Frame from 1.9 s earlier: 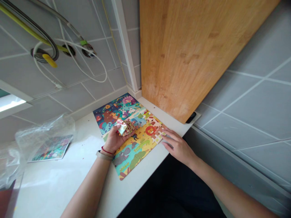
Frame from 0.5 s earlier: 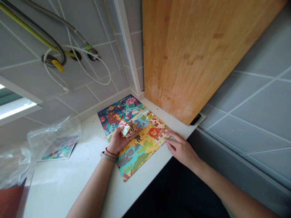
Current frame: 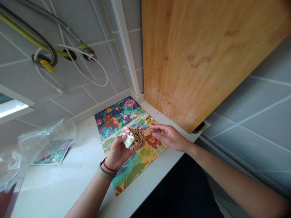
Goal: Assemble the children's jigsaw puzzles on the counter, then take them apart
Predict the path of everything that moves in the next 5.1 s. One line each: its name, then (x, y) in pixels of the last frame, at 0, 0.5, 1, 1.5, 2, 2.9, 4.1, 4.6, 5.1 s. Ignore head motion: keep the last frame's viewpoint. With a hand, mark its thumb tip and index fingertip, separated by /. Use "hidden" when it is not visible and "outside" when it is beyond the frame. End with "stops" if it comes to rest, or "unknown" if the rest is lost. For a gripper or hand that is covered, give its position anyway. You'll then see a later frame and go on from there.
stack of puzzle pieces: (133, 137) (133, 126) (132, 128) (132, 127) (131, 126) (131, 126) (137, 130) (135, 129) (133, 127)
pink and brown cow puzzle piece: hidden (143, 117) (143, 120) (148, 129) (150, 137) stops
left hand: (126, 135)/(134, 124) (130, 126)/(136, 118) (128, 127)/(134, 118) (127, 125)/(133, 118) (126, 124)/(133, 118) (127, 124)/(134, 119) (135, 129)/(140, 121) (134, 127)/(138, 120) (131, 126)/(135, 119)
right hand: (152, 134)/(148, 130) (145, 116)/(147, 121) (145, 121)/(145, 119) (146, 127)/(147, 126) (146, 134)/(145, 136) (154, 137)/(153, 132) (143, 124)/(141, 122) (144, 124)/(142, 119) (146, 121)/(145, 116)

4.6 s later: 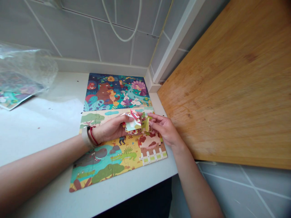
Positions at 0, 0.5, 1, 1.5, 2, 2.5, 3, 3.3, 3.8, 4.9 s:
stack of puzzle pieces: (134, 122) (132, 119) (129, 114) (128, 113) stops
spotted cow puzzle piece: hidden (150, 122) (146, 129) (147, 123) (149, 121) (148, 123) (144, 131) stops
left hand: (133, 120)/(142, 112) (131, 116)/(139, 110) (126, 110)/(132, 108) (125, 109)/(130, 107) (124, 108)/(129, 106) stops
right hand: (148, 123)/(147, 114) (152, 121)/(152, 113) (149, 124)/(150, 123) (149, 124)/(148, 112) (151, 122)/(154, 117) (151, 121)/(153, 119) (145, 127)/(143, 123) (149, 121)/(146, 117) (149, 126)/(143, 123) (143, 135)/(142, 124)

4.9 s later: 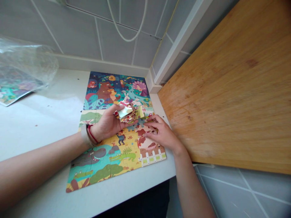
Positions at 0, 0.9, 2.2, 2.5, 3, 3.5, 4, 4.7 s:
spotted cow puzzle piece: (143, 132) (150, 131) (143, 132) stops
left hand: (125, 107)/(128, 106) (123, 107)/(128, 104) (123, 107)/(128, 105) (123, 107)/(128, 105) (123, 107)/(128, 105) (123, 107)/(128, 105) (125, 109)/(131, 107) (129, 112)/(135, 110)
right hand: (143, 135)/(142, 125) (151, 125)/(150, 117) (145, 132)/(143, 124) (147, 131)/(144, 127) (147, 131)/(144, 126) (153, 121)/(151, 120) (155, 117)/(153, 117) (151, 122)/(154, 111)

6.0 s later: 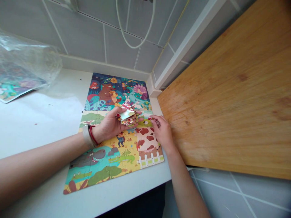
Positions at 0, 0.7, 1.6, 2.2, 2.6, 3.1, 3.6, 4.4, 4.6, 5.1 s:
pale green landscape puzzle piece: hidden hidden hidden (144, 108) (144, 107) (141, 112) (140, 113) hidden hidden hidden
left hand: (127, 111)/(136, 109) (127, 110)/(137, 108) (128, 112)/(135, 110) (126, 109)/(132, 104) (125, 107)/(132, 104) (124, 107)/(131, 103) (124, 107)/(130, 104) (127, 110)/(131, 106) stops
right hand: (152, 120)/(149, 117) (147, 125)/(143, 120) (135, 115)/(133, 110) (147, 111)/(148, 100) (148, 109)/(151, 104) (143, 113)/(142, 107) (141, 114)/(141, 109) (138, 114)/(135, 110) (136, 115)/(133, 110) (140, 111)/(139, 111)

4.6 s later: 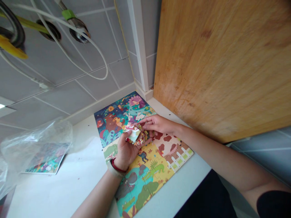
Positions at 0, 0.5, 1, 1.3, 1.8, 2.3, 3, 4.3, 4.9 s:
white fence puzzle piece: hidden (147, 128) (149, 130) (164, 161) (164, 169) stops
yellow-green puzzle piece: hidden hidden hidden hidden hidden hidden hidden (151, 139) (152, 159)
left hand: (132, 131)/(135, 123) (131, 130)/(132, 124) (127, 130)/(130, 123) (128, 130)/(133, 123) (127, 130)/(133, 124) (128, 131)/(134, 124) (128, 131)/(135, 123) (133, 133)/(139, 129) (130, 131)/(137, 124)
right hand: (141, 129)/(137, 125) (142, 123)/(142, 123) (149, 132)/(142, 122) (160, 159)/(155, 150) (164, 169)/(157, 158) (166, 171)/(161, 162) (162, 154)/(161, 148) (157, 140)/(156, 129) (157, 154)/(153, 147)

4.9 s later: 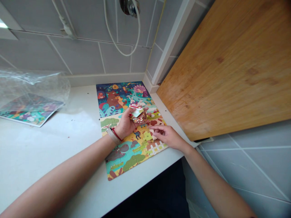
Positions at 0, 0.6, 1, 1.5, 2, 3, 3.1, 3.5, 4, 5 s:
stack of puzzle pieces: (139, 114) (138, 114) (138, 114) (139, 115) (143, 119) (142, 119) (142, 118) (138, 114) stops
yellow and pink puzzle piece: hidden hidden hidden hidden hidden (154, 117) (154, 117) (154, 127) (144, 129) (144, 128)
left hand: (136, 109)/(143, 106) (137, 110)/(144, 106) (137, 110)/(143, 107) (137, 110)/(143, 108) (140, 113)/(146, 112) (141, 113)/(143, 112) (141, 113)/(143, 113) (135, 108)/(138, 108) stops
right hand: (152, 134)/(148, 129) (150, 135)/(147, 131) (150, 136)/(147, 132) (150, 136)/(148, 133) (154, 119)/(152, 115) (156, 114)/(158, 114) (158, 114)/(161, 114) (154, 124)/(155, 119) (144, 124)/(143, 125) (156, 119)/(154, 118)

